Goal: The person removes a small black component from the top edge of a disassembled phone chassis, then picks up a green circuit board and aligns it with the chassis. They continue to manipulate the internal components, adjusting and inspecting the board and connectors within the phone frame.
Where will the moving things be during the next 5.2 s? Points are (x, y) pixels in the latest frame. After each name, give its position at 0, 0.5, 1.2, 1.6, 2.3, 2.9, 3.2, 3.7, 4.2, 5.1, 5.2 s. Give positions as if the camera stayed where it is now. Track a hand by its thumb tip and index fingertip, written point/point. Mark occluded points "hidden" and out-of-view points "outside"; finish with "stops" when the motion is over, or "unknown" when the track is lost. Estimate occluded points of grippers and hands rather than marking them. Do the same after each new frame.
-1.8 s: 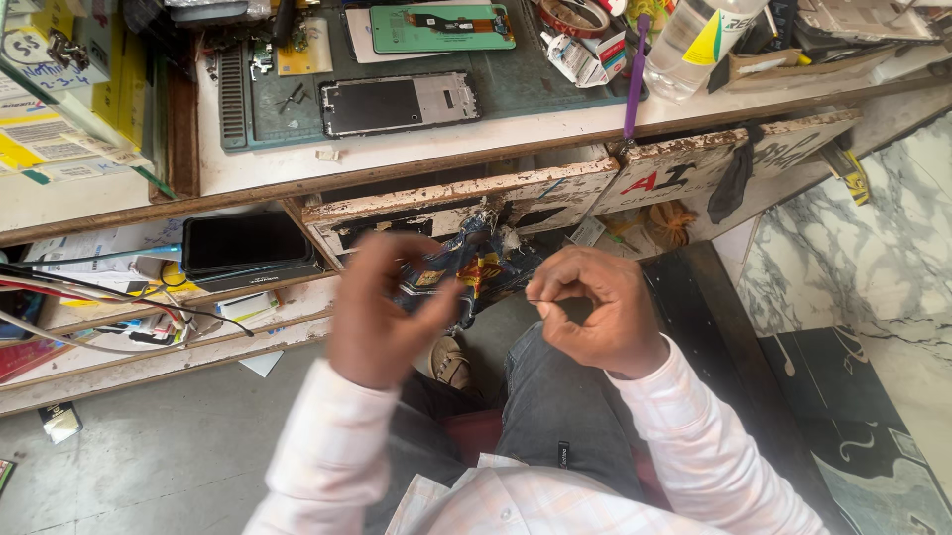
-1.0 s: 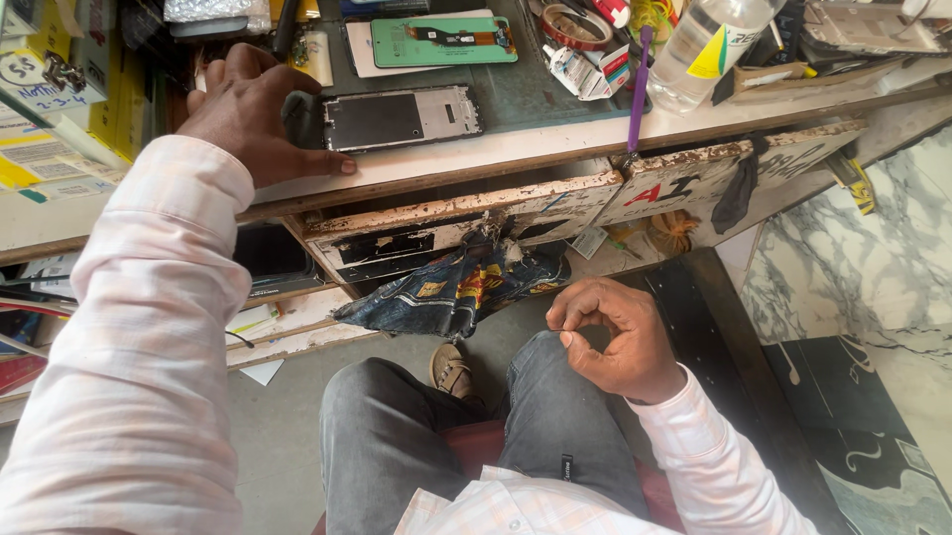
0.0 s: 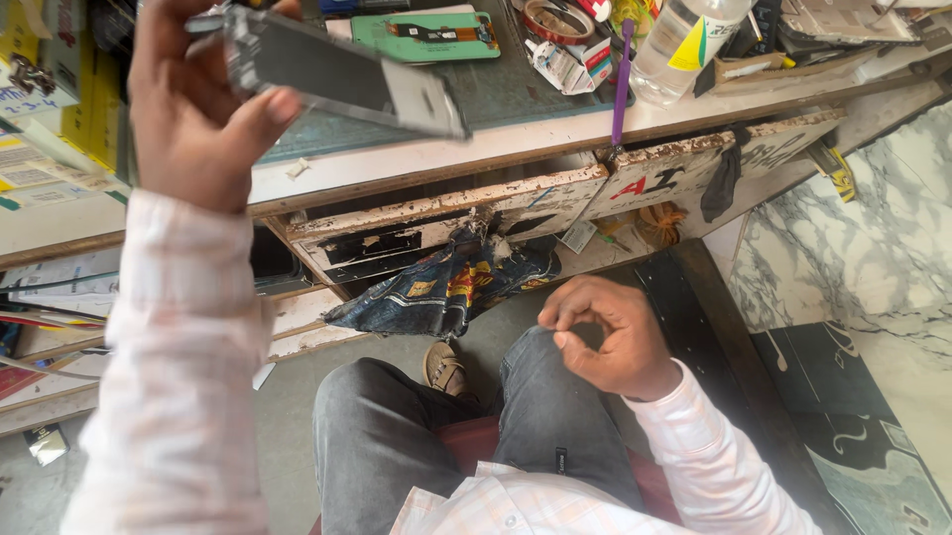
black and silver phone chassis: (348, 74) (453, 416) (487, 419) (489, 418) (493, 418) (494, 423) (492, 427) (487, 431) (479, 430) (486, 431) (489, 431)
left hand: (304, 101)/(234, 5) (391, 392)/(428, 327) (431, 367)/(488, 365) (435, 368)/(489, 365) (444, 370)/(491, 366) (446, 372)/(495, 369) (443, 375)/(498, 372) (434, 372)/(495, 365) (428, 372)/(472, 324) (435, 372)/(481, 330) (440, 376)/(489, 346)
right hand: (560, 336)/(565, 328) (510, 366)/(512, 356) (470, 354)/(470, 346) (466, 349)/(466, 338) (467, 350)/(469, 338) (470, 353)/(473, 338) (475, 357)/(478, 340) (487, 365)/(476, 338) (491, 366)/(479, 330) (485, 357)/(477, 340) (483, 356)/(476, 341)

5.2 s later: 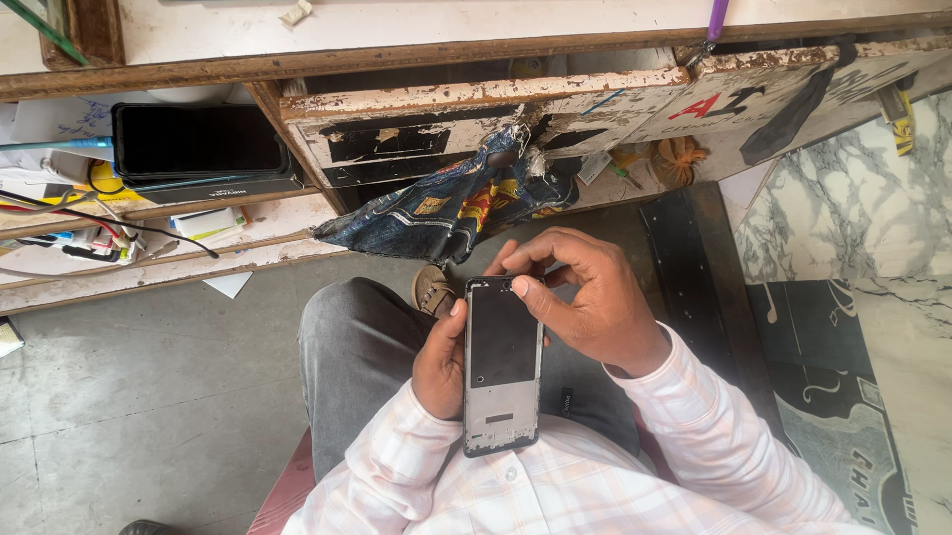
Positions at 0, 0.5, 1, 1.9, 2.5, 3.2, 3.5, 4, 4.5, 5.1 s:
black and silver phone chassis: (501, 364) (508, 368) (509, 370) (494, 358) (498, 345) (499, 335) (497, 335) (496, 336) (494, 336) (481, 338)
left hand: (457, 300)/(513, 273) (466, 305)/(516, 275) (466, 305)/(523, 289) (445, 292)/(490, 236) (439, 301)/(489, 238) (475, 283)/(480, 264) (470, 280)/(478, 267) stops
right hand: (520, 284)/(511, 265) (520, 284)/(510, 268) (517, 281)/(514, 273) (560, 261)/(555, 227) (519, 354)/(507, 339) (518, 344)/(513, 334) (515, 344)/(510, 335) (512, 344)/(508, 336) (509, 345)/(505, 338) (493, 284)/(491, 262)

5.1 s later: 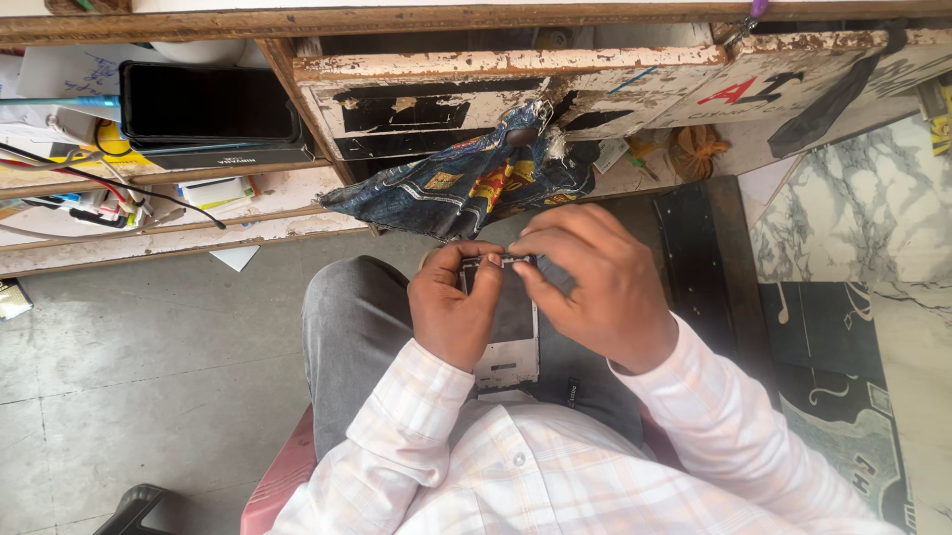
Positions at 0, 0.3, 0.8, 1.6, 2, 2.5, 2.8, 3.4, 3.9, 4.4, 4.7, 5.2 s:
left hand: (494, 258)/(497, 251) (493, 261)/(500, 254) (465, 264)/(497, 253) (465, 263)/(494, 253) (483, 267)/(493, 253) stops
right hand: (523, 267)/(523, 245) (512, 266)/(514, 250) (504, 260)/(510, 244) (502, 263)/(501, 253) (498, 258)/(500, 252) (495, 258)/(498, 246) (497, 257)/(500, 247) (497, 254)/(502, 245) (505, 247)/(500, 242) (499, 257)/(494, 244) (500, 255)/(501, 245) (495, 259)/(491, 239)

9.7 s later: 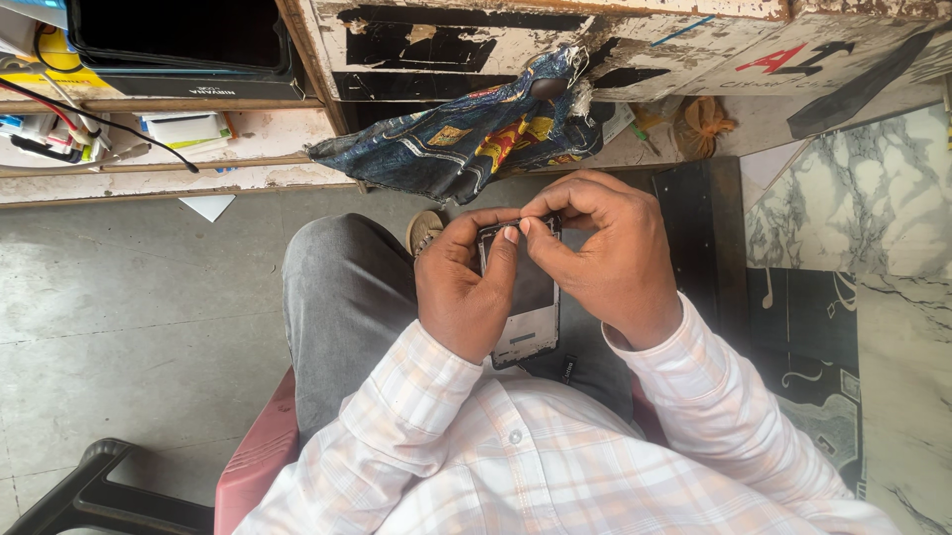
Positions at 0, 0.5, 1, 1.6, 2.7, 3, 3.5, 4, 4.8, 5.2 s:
left hand: (514, 234)/(519, 218) (511, 234)/(515, 217) (512, 233)/(515, 216) (513, 230)/(516, 216) (515, 234)/(517, 221) (515, 236)/(518, 219) (474, 223)/(514, 224) (498, 245)/(523, 218) (508, 242)/(526, 215) (512, 238)/(524, 213)

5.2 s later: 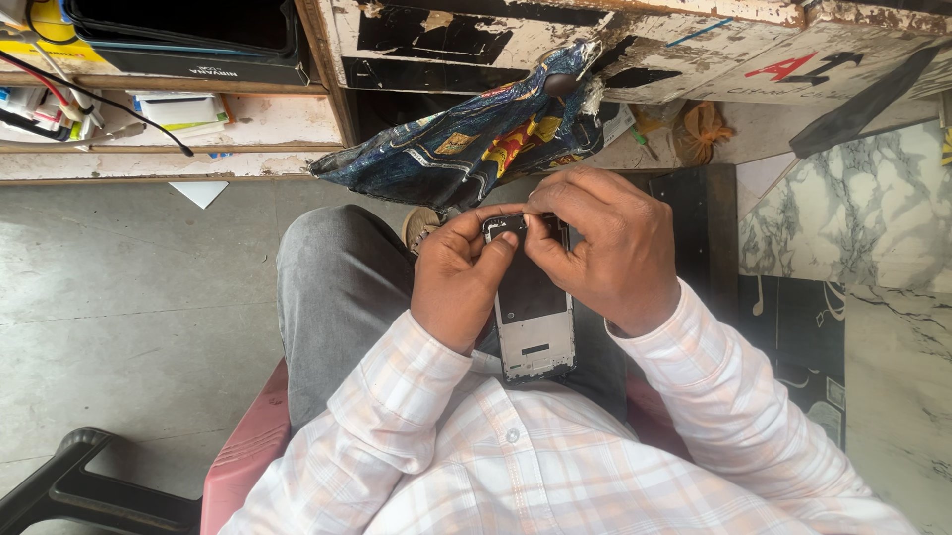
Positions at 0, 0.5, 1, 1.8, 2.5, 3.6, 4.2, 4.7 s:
left hand: (515, 235)/(528, 210) (515, 225)/(523, 211) (510, 226)/(521, 216) (520, 230)/(531, 222) (515, 229)/(524, 221) (527, 230)/(531, 211) (522, 232)/(526, 212) (456, 202)/(514, 207)
right hand: (532, 217)/(537, 204) (530, 222)/(538, 208) (561, 208)/(541, 205) (544, 212)/(540, 205) (553, 200)/(551, 192) (536, 220)/(546, 206) (531, 217)/(539, 206) (523, 218)/(533, 209)

